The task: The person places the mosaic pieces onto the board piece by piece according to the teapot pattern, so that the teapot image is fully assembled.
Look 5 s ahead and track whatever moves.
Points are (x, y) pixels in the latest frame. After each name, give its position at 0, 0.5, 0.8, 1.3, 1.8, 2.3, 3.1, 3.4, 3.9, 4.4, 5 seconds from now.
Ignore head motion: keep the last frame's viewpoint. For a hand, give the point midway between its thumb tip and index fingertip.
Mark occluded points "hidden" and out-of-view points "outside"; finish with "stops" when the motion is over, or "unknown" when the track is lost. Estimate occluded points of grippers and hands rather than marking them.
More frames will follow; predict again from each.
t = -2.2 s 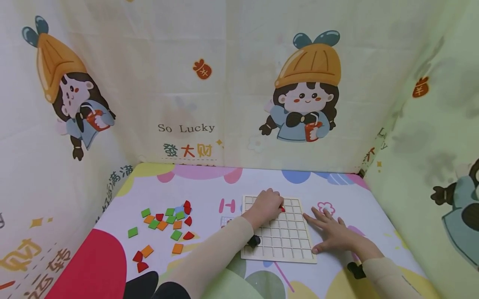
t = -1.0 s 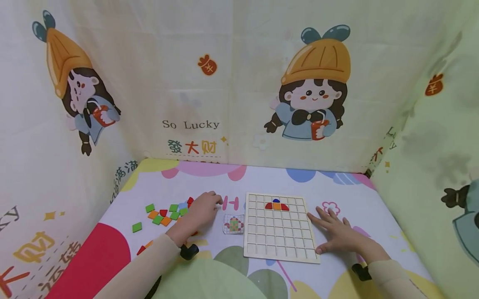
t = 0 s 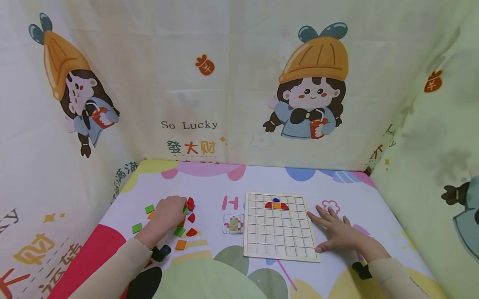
green square mosaic tile: (186, 211) (194, 212) (205, 213) (231, 215) (254, 216) (269, 215) stops
left hand: (181, 216) (190, 216) (204, 218) (232, 220) (254, 222) (271, 220) (269, 215) (269, 217) (255, 211) (231, 214) (190, 214)

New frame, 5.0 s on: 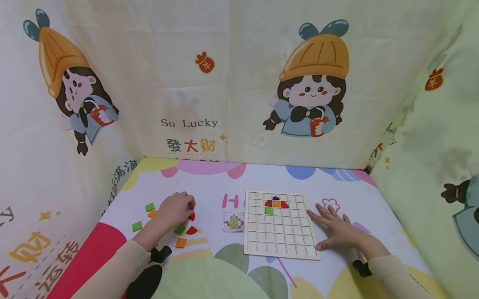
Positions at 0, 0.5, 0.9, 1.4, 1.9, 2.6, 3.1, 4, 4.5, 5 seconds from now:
green square mosaic tile: (174, 214) (174, 214) (175, 215) (184, 210) (208, 209) (240, 205) (261, 206) (277, 209) stops
left hand: (190, 213) (175, 218) (175, 221) (184, 216) (210, 213) (243, 210) (264, 211) (279, 212) (278, 217) (267, 220)

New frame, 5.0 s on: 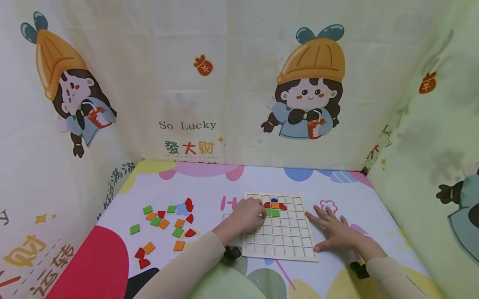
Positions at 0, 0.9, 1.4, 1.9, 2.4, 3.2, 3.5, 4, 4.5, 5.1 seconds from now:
green square mosaic tile: (171, 208) (171, 208) (171, 209) (171, 209) (176, 210) (187, 210) (200, 209) (228, 206) (251, 207) (270, 208)
left hand: (266, 222) (223, 222) (187, 216) (171, 215) (173, 216) (185, 215) (197, 214) (225, 210) (251, 210) (268, 212)

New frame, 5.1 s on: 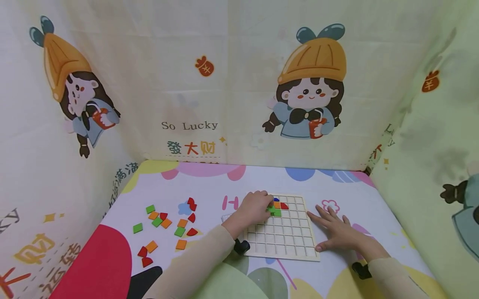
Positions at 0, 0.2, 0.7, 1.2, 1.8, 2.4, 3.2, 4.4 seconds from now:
green square mosaic tile: (271, 208) (277, 209) (284, 214) stops
left hand: (270, 211) (276, 214) (284, 216) (282, 219) (279, 219) (245, 218) (194, 220) (185, 228)

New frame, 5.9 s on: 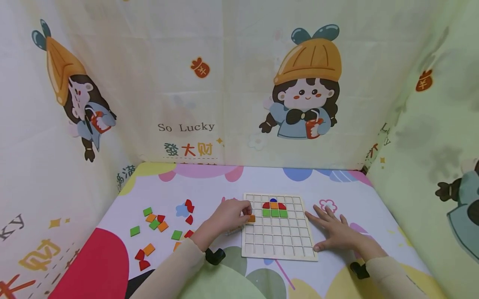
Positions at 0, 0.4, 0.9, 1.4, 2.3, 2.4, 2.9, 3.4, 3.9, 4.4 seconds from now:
orange square mosaic tile: (251, 218) (265, 219) stops
green square mosaic tile: (177, 235) (177, 235) (177, 235) (177, 235) (177, 235) (177, 235) (177, 235) (176, 237) (182, 234) (198, 227)
left hand: (249, 219) (264, 220) (267, 219) (267, 224) (230, 234) (220, 234) (181, 236) (172, 243) (178, 241) (194, 233)

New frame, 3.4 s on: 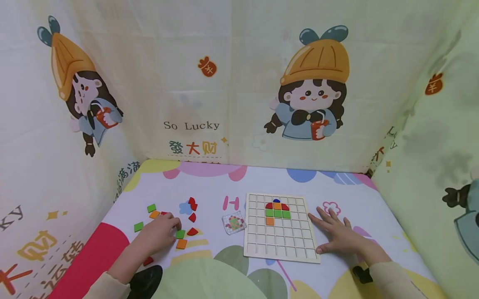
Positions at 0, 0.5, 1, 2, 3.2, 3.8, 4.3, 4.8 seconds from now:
green square mosaic tile: (180, 234) (185, 231) (201, 225) (254, 221) (278, 221) stops
left hand: (175, 240) (181, 238) (197, 230) (252, 224) (277, 225) (256, 229) (206, 236) (181, 248)

